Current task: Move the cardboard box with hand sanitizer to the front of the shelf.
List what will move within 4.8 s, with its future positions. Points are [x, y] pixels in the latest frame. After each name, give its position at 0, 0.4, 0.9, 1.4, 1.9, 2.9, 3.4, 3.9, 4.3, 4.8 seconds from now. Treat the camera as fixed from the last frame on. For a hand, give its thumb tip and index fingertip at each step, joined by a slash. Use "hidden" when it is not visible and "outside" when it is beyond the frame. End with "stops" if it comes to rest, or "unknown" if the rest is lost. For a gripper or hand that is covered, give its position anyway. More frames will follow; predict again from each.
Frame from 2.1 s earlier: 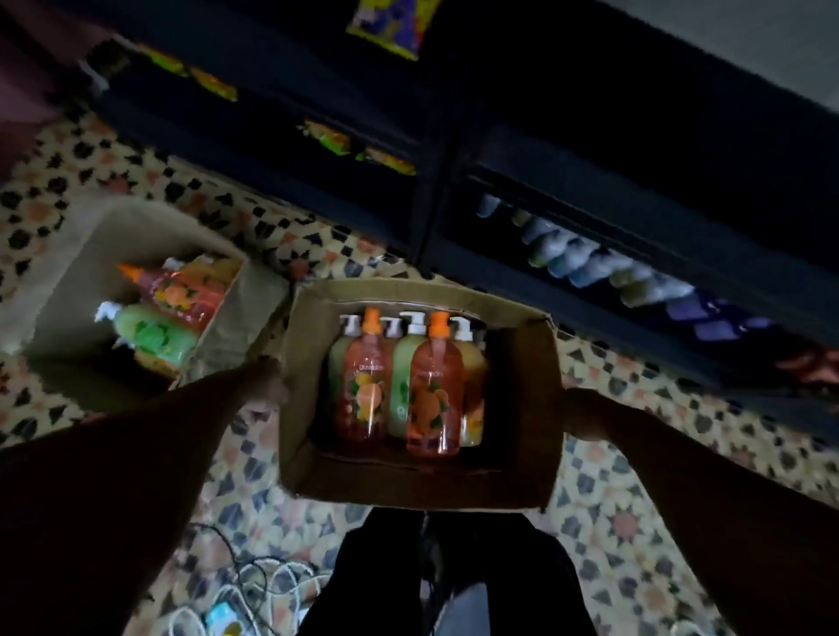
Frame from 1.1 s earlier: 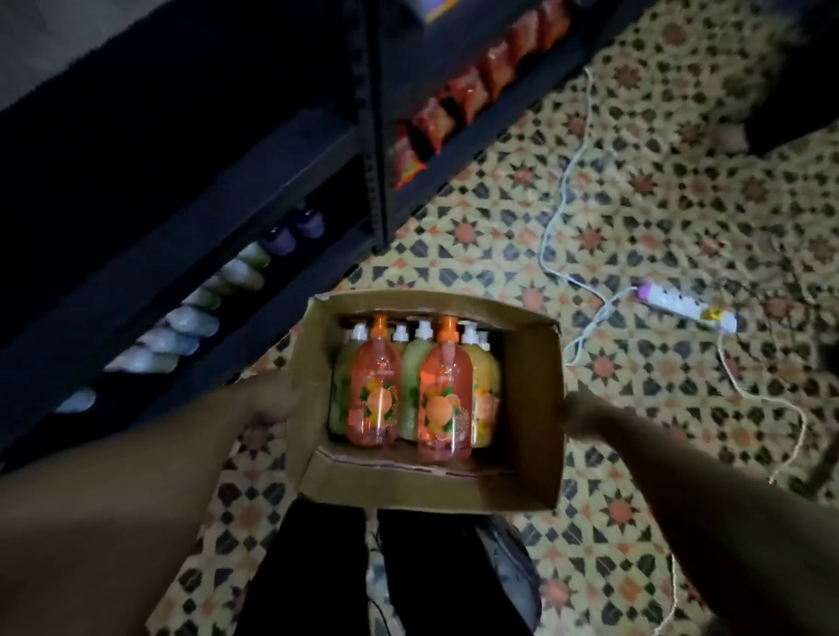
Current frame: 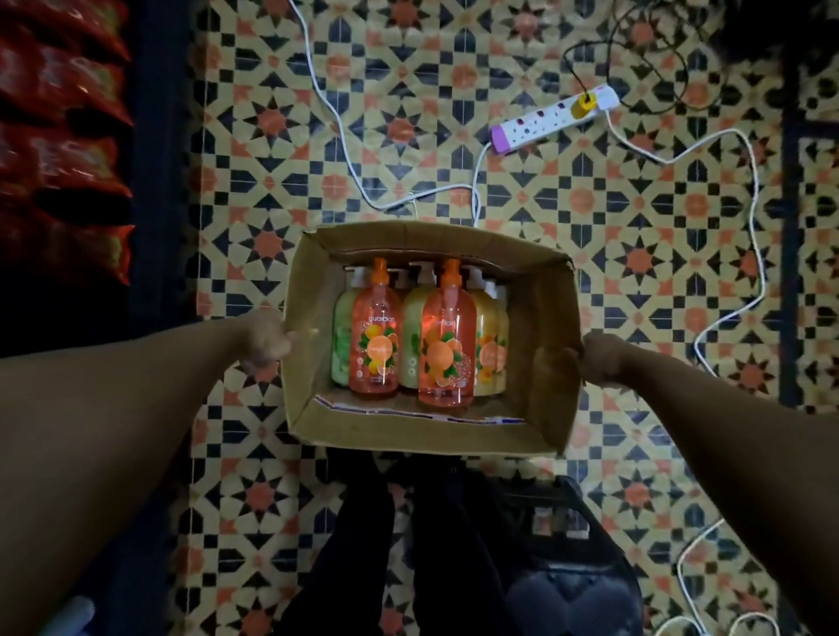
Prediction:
cardboard box without flaps: [431, 338] [447, 328] [443, 328] [446, 328] [399, 480] hidden hidden hidden hidden hidden
left hand: [293, 329]/[275, 349] [317, 324]/[298, 340] [315, 318]/[298, 339] [303, 345]/[305, 353] outside/[37, 628] unknown
right hand: [563, 349]/[572, 360] [565, 335]/[573, 348] [561, 329]/[571, 344] [573, 353]/[584, 354] [166, 382]/[218, 393] unknown

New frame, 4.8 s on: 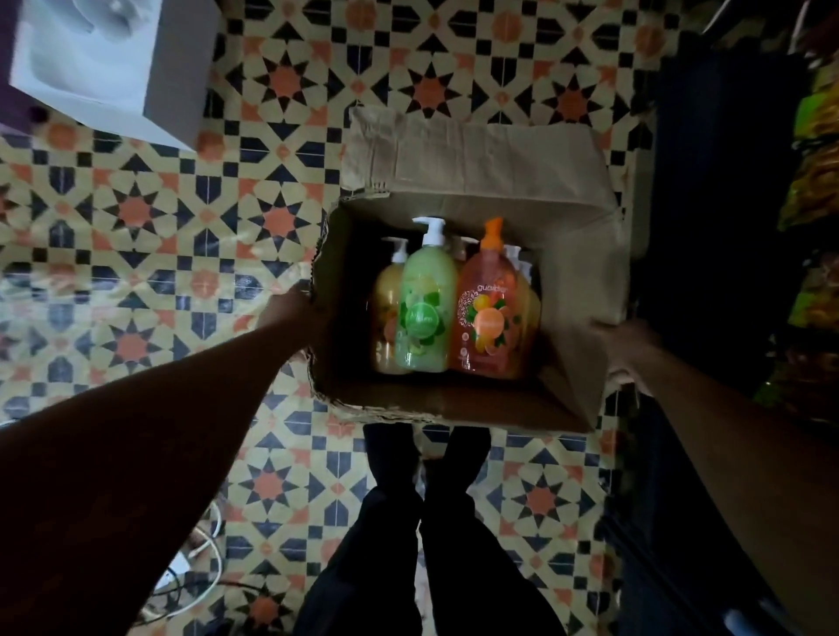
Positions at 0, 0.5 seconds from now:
left hand: [324, 313]/[315, 314] [312, 326]/[307, 324]
right hand: [582, 321]/[604, 338] [586, 339]/[595, 357]

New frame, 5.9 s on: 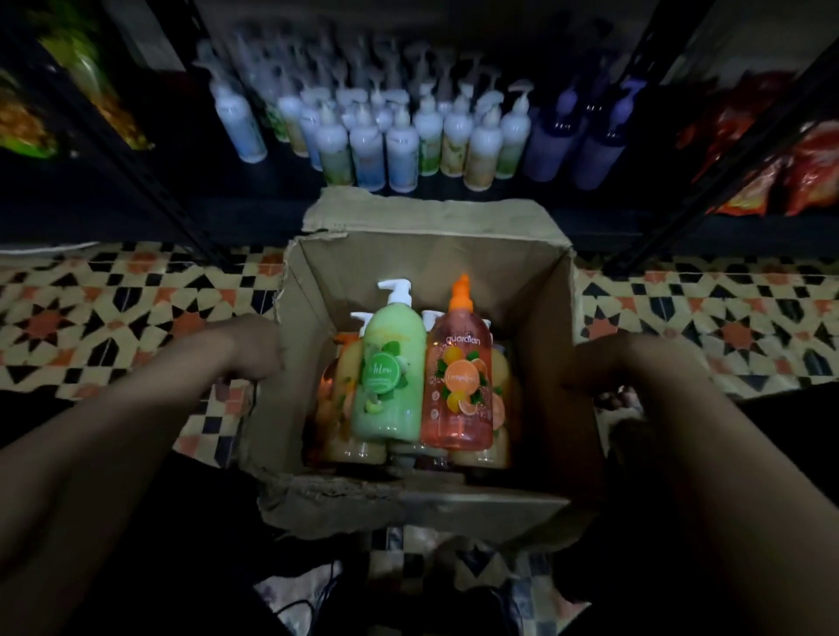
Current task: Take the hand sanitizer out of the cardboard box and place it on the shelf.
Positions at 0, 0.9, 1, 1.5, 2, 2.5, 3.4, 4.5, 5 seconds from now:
orange-red pump bottle: [459, 375] [457, 371] [458, 371] [432, 371] [333, 336] [326, 347] [323, 305] outside outside
green melon pump bottle: [389, 371] [390, 372] [389, 372] [365, 339] [365, 339] [363, 370] [421, 360] outside outside
left hand: [274, 359]/[260, 371] [434, 384]/[377, 358] [429, 401]/[361, 349] [468, 326]/[441, 336] [387, 333]/[329, 309] [370, 348]/[307, 317] [373, 317]/[310, 267] outside outside
right hand: [580, 384]/[581, 400] [419, 367]/[484, 337] [419, 377]/[490, 359] [402, 371]/[429, 373] [378, 383]/[393, 337] [353, 376]/[410, 376] [402, 352]/[436, 320] outside outside

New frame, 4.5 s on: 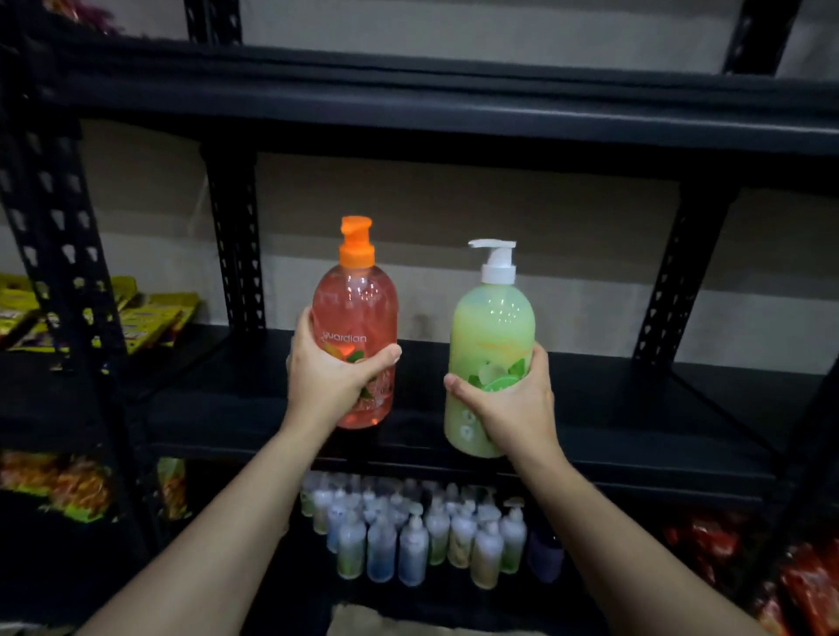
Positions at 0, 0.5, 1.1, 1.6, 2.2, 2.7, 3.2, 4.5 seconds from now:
green melon pump bottle: [489, 365] [502, 350] [502, 356] [497, 358] [511, 315] [509, 344] [507, 348] [499, 322]
left hand: [400, 347]/[334, 302] [405, 342]/[352, 309] [397, 348]/[342, 322] [396, 364]/[339, 332] [396, 381]/[346, 344] [395, 381]/[353, 348] [396, 381]/[353, 350] [382, 611]/[373, 571]
right hand: [446, 377]/[511, 333] [465, 361]/[519, 332] [462, 367]/[520, 331] [458, 368]/[517, 333] [472, 320]/[531, 292] [474, 348]/[529, 322] [467, 381]/[522, 352] [492, 588]/[499, 543]

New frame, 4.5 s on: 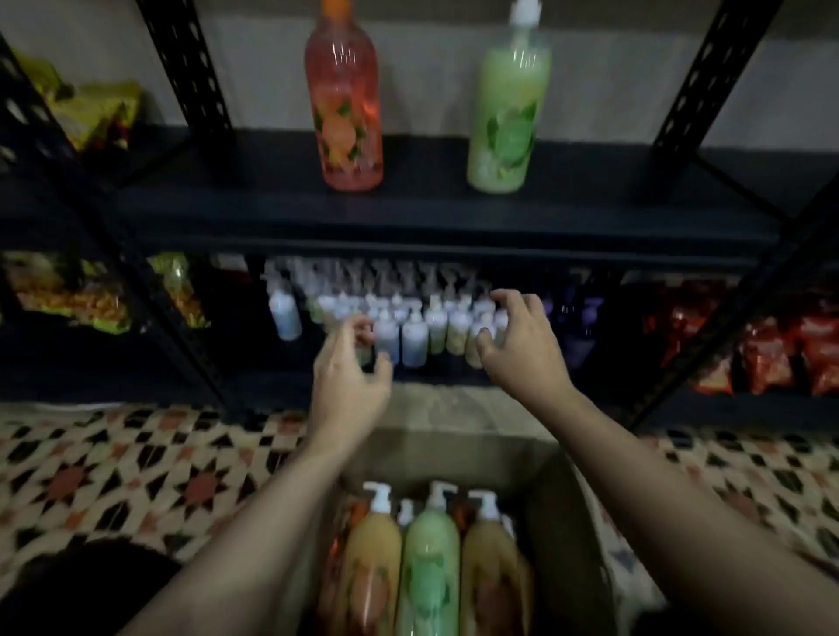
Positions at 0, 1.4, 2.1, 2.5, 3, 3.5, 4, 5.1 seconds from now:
yellow peach pump bottle: [371, 574] [370, 574] [374, 558] [373, 448] [404, 270] [414, 122] [416, 121] [377, 139]
yellow peach pump bottle: [493, 580] [487, 579] [463, 573] [471, 458] [515, 269] [523, 113] [510, 117] [468, 134]
left hand: [383, 349]/[372, 320] [401, 583]/[348, 564] [404, 588]/[352, 527] [417, 482]/[355, 428] [459, 306]/[379, 235] [467, 117]/[376, 58] [456, 107]/[391, 66] [406, 140]/[343, 106]
right hand: [482, 331]/[491, 299] [455, 596]/[506, 600] [450, 621]/[464, 578] [440, 503]/[472, 453] [462, 318]/[527, 251] [461, 131]/[528, 95] [464, 112]/[528, 87] [418, 119]/[489, 88]

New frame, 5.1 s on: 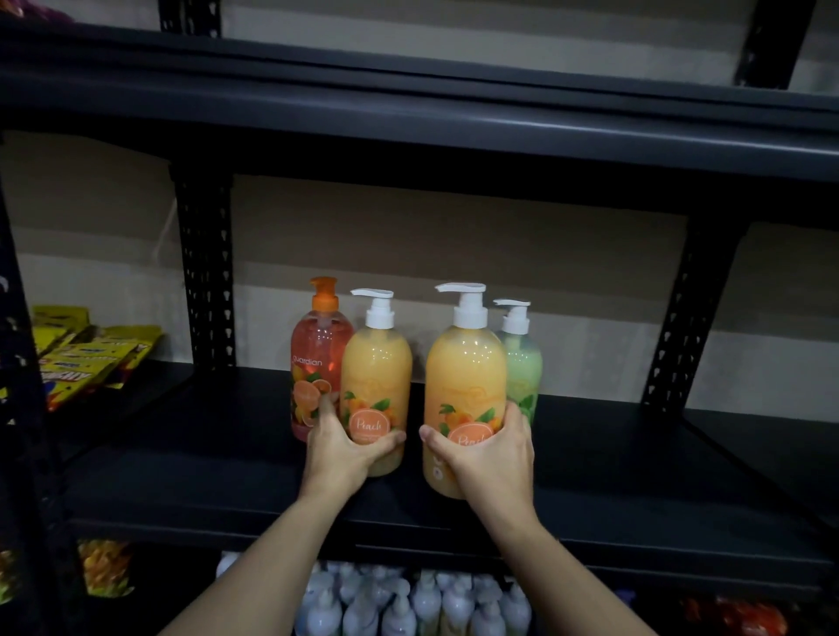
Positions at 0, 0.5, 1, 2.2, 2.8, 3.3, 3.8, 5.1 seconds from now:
yellow peach pump bottle: [375, 397] [369, 397] [368, 397] [360, 395] [359, 392] [358, 385] [358, 385] hidden
yellow peach pump bottle: [465, 407] [442, 402] [439, 408] [431, 400] [430, 397] [423, 393] [423, 393] hidden
left hand: [406, 433]/[347, 393] [396, 427]/[337, 386] [393, 429]/[332, 387] [387, 426]/[325, 391] [388, 427]/[320, 394] [375, 568]/[357, 526] outside outside
right hand: [421, 428]/[489, 394] [396, 417]/[456, 396] [388, 449]/[441, 413] [391, 447]/[433, 424] [388, 445]/[435, 428] [439, 608]/[461, 535] outside outside

